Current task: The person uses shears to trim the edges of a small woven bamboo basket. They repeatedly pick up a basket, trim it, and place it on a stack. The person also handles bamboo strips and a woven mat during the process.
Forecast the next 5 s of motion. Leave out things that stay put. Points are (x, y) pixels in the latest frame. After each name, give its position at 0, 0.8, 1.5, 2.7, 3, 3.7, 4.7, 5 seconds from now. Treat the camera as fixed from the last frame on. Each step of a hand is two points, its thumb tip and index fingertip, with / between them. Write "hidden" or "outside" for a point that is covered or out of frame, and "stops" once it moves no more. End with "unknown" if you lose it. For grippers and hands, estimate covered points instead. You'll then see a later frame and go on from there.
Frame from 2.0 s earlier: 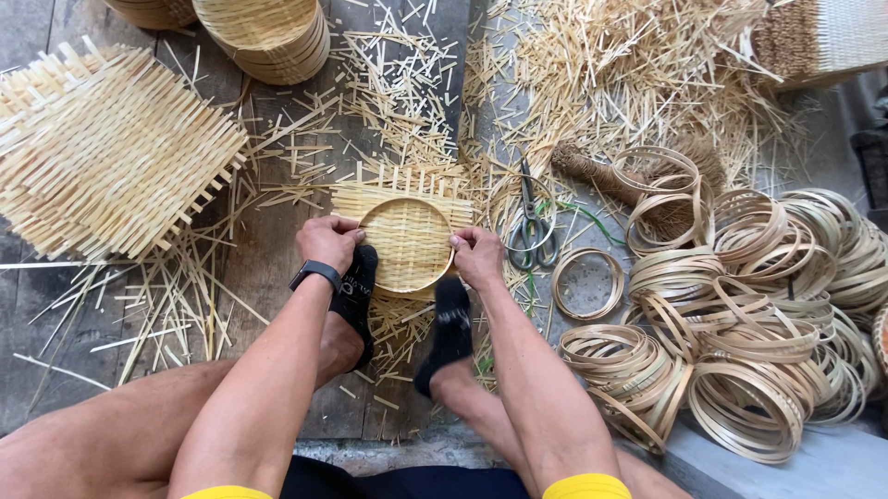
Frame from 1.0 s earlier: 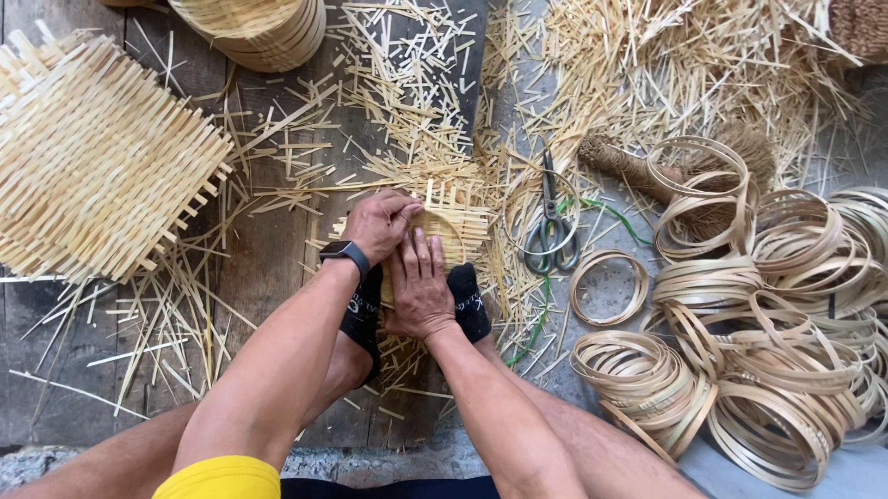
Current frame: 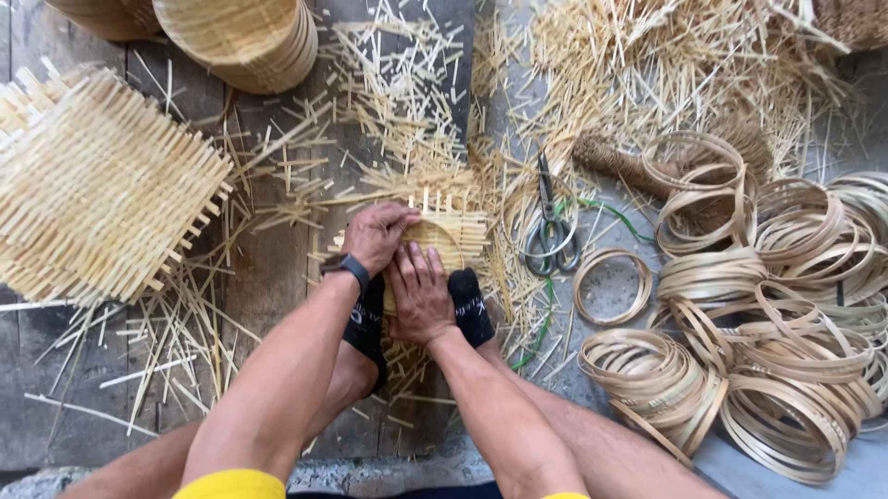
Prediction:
woven bamboo mat formed into a small basket: (415, 261) (407, 268) (418, 238) (402, 261) (404, 261) (405, 272) (412, 269) (414, 269)
thin bamboo rim hoop: (413, 269) (407, 271) (418, 238) (402, 261) (404, 261) (405, 270) (412, 269) (414, 269)
round wooden mold with block handle: hidden hidden (410, 210) (406, 261) (408, 261) (409, 269) (416, 269) (418, 270)
large metal shears: (549, 227) (549, 227) (549, 227) (542, 236) (537, 257) (495, 292) (497, 260) (492, 258)
left hand: (413, 223)/(415, 216) (404, 214)/(396, 222) (409, 263)/(410, 257) (426, 300)/(399, 228) (432, 284)/(395, 236) (430, 295)/(385, 238) (422, 303)/(415, 237) (415, 305)/(423, 238)
right hand: (390, 312)/(387, 253) (422, 213)/(422, 240) (573, 291)/(582, 280) (530, 266)/(563, 250) (521, 283)/(526, 278) (483, 308)/(510, 300) (498, 276)/(521, 268) (491, 273)/(513, 258)

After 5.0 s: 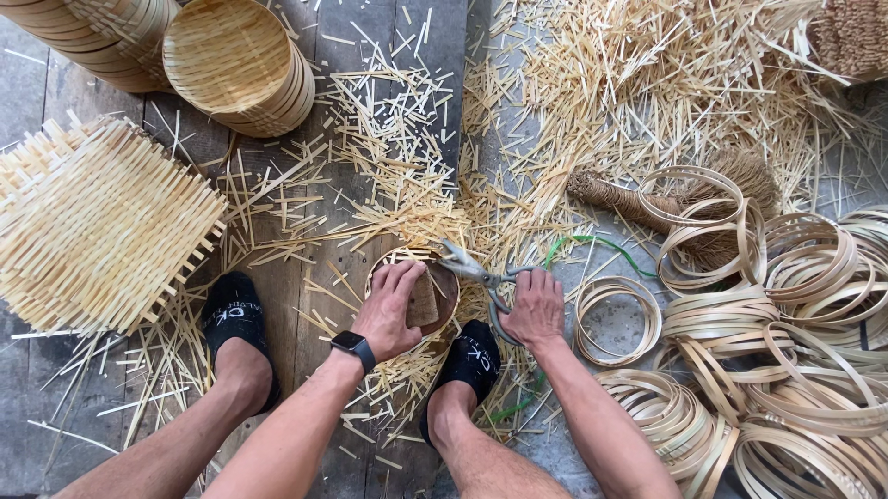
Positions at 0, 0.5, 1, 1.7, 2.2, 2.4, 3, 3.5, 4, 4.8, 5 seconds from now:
large metal shears: (493, 283) (491, 283) (477, 281) (503, 296) (493, 308) (490, 305) (476, 288) (465, 281) (465, 281) (467, 282) (476, 285)
left hand: (413, 328)/(421, 263) (429, 316)/(397, 257) (428, 322)/(411, 260) (387, 318)/(426, 278) (396, 320)/(422, 267) (408, 320)/(416, 263) (393, 322)/(423, 273) (419, 323)/(395, 263) (408, 334)/(411, 269) (407, 336)/(426, 284) (405, 339)/(427, 290)
right hand: (495, 297)/(518, 283) (501, 295)/(519, 285) (491, 295)/(509, 290) (486, 318)/(498, 326) (480, 333)/(497, 336) (492, 329)/(518, 310) (486, 307)/(506, 291) (475, 300)/(498, 288) (487, 297)/(495, 288) (485, 299)/(499, 284) (497, 291)/(505, 290)

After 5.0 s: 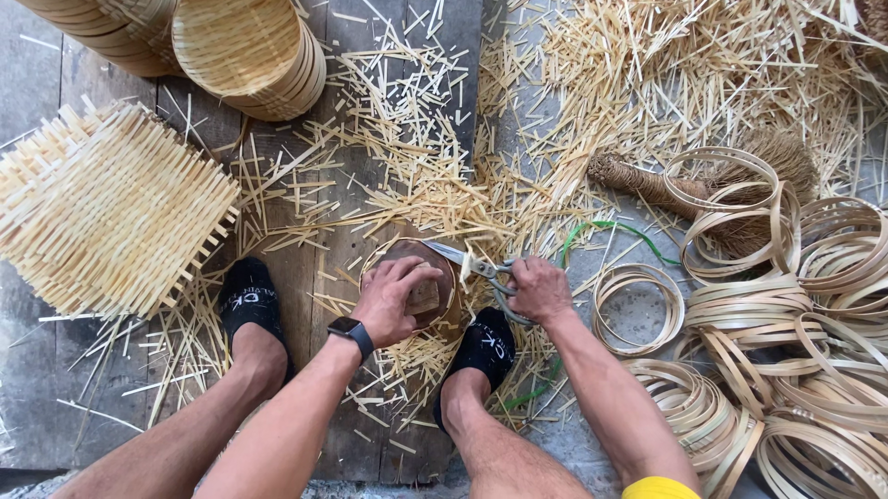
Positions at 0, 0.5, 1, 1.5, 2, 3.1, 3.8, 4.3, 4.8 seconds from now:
woven bamboo mat formed into a small basket: (412, 280) (404, 285) (416, 293) (415, 289) (417, 296) (417, 280) (406, 268) (367, 267) (279, 80)
thin bamboo rim hoop: (412, 281) (404, 286) (417, 292) (417, 287) (418, 295) (418, 281) (407, 267) (366, 266) (270, 77)
round wooden mold with block handle: (415, 284) (407, 289) (419, 299) (420, 294) (420, 298) (445, 286) (444, 282) (456, 310) (452, 306)
large metal shears: (488, 270) (492, 268) (528, 249) stops
left hand: (416, 322)/(438, 274) (393, 329)/(436, 296) (415, 251)/(413, 247) (426, 249)/(420, 241) (380, 286)/(373, 281) (412, 287)/(405, 261) (374, 229)/(389, 246) (411, 299)/(393, 255) (267, 139)/(291, 130)
right hand: (511, 276)/(518, 275) (502, 281)/(519, 279) (465, 294)/(470, 280) (453, 284)/(459, 281) (455, 302)/(457, 296) (434, 309)/(456, 271) (440, 304)/(456, 278) (473, 329)/(460, 317) (476, 321)/(464, 319)

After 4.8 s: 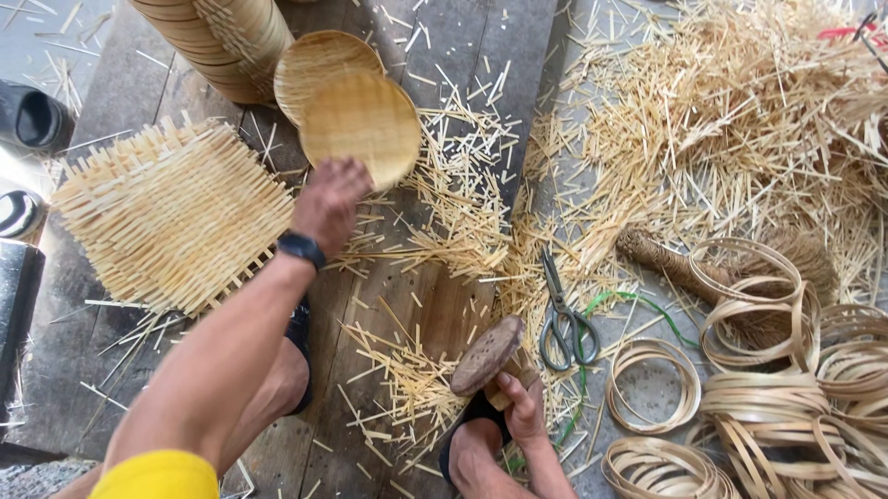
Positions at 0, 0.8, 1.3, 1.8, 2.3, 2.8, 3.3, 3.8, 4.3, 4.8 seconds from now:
woven bamboo mat formed into a small basket: (361, 132) (316, 69) (333, 75) stops
thin bamboo rim hoop: (361, 132) (320, 72) hidden hidden hidden hidden hidden hidden hidden hidden
round wooden mold with block handle: (490, 359) (484, 357) (434, 311) (428, 310) (428, 310) (430, 323) hidden hidden hidden hidden
woven bamboo mat formed into a small basket: hidden hidden (147, 216) (147, 216) (152, 211) (357, 237) (435, 309) (442, 302) (455, 310) (455, 310)
thin bamboo rim hoop: hidden hidden hidden hidden hidden hidden hidden (670, 383) (675, 385) (547, 468)
left hand: (347, 181)/(368, 176) (337, 134)/(342, 105) (400, 299)/(397, 280) (265, 256)/(212, 207) (254, 246)/(252, 235) (379, 299)/(385, 295) (390, 301)/(360, 275) (397, 293)/(375, 270) (374, 253)/(342, 225) (507, 331)/(523, 337)
right hand: (507, 379)/(494, 374) (496, 370)/(491, 382) (486, 318)/(462, 305) (464, 333)/(451, 340) (466, 334)/(451, 350) (520, 322)/(485, 315) (480, 325)/(486, 312) (506, 319)/(517, 305) (647, 388)/(646, 388) (556, 413)/(583, 371)

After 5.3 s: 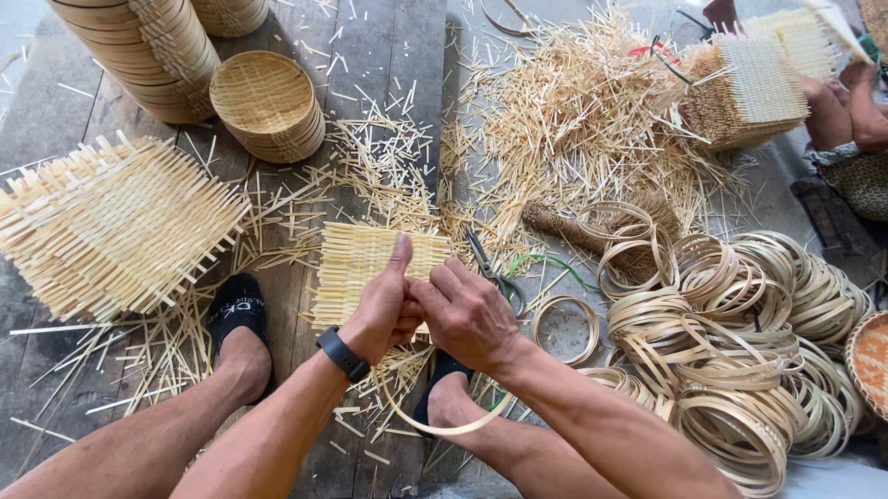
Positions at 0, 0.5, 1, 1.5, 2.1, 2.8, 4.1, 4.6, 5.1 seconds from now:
woven bamboo mat formed into a small basket: (380, 280) (380, 280) (380, 280) (380, 280) (380, 280) (380, 280) (388, 253) (383, 271) (408, 241)
thin bamboo rim hoop: (444, 371) (391, 257) (404, 308) (382, 278) (382, 275) (385, 277) (384, 264) (384, 276) (407, 244)
left hand: (399, 239)/(401, 299) (319, 214)/(338, 231) (375, 245)/(363, 263) (346, 260)/(340, 252) (338, 272)/(337, 261) (343, 277)/(337, 267) (387, 240)/(391, 238) (382, 241)/(383, 244) (404, 264)/(410, 260)
right hand: (417, 298)/(416, 284) (474, 245)/(448, 260) (447, 252)/(469, 284) (427, 272)/(431, 270) (423, 277)/(427, 269) (424, 275)/(428, 271) (370, 291)/(377, 253) (390, 241)/(393, 258) (547, 261)/(557, 268)

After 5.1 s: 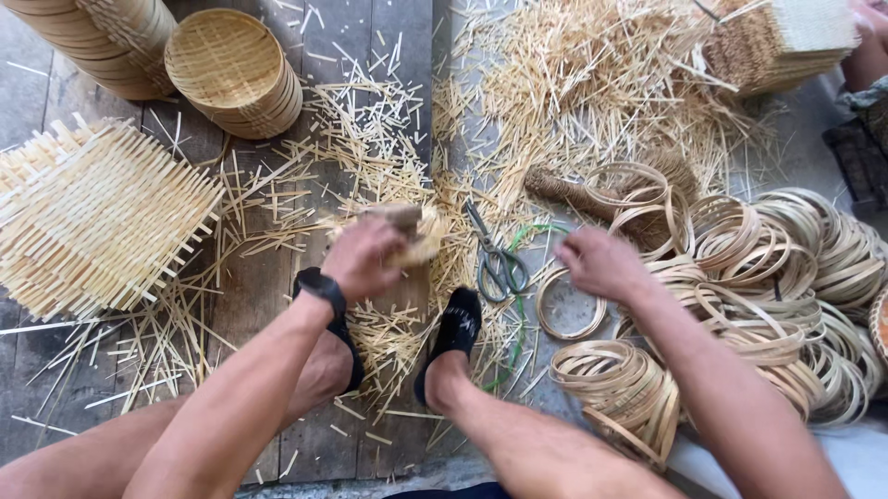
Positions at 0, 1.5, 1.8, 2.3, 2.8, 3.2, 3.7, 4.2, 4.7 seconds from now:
round wooden mold with block handle: (394, 225) (389, 272) (395, 273) (391, 275) (390, 268) (392, 275) (385, 272) (389, 277) (385, 279)
large metal shears: (493, 256) (468, 292) (457, 280) (465, 276) (463, 272) (463, 273) (448, 268) stops
woven bamboo mat formed into a small basket: (400, 241) (381, 273) (390, 274) (386, 274) (385, 267) (388, 273) (381, 268) (386, 273) (382, 277)
thin bamboo rim hoop: (400, 241) (383, 273) (390, 274) (386, 274) (385, 267) (388, 273) (381, 269) (386, 274) (382, 278)
left hand: (400, 257)/(406, 253) (397, 306)/(381, 236) (402, 303)/(390, 244) (382, 302)/(405, 260) (414, 295)/(367, 236) (396, 307)/(392, 244) (395, 297)/(377, 234) (378, 304)/(400, 250) (371, 307)/(409, 264)
right hand: (559, 251)/(570, 257) (456, 310)/(480, 308) (470, 295)/(484, 294) (483, 278)/(488, 279) (476, 278)/(488, 276) (470, 278)/(483, 273) (460, 285)/(475, 272) (458, 280)/(473, 272) (469, 282)/(472, 275)

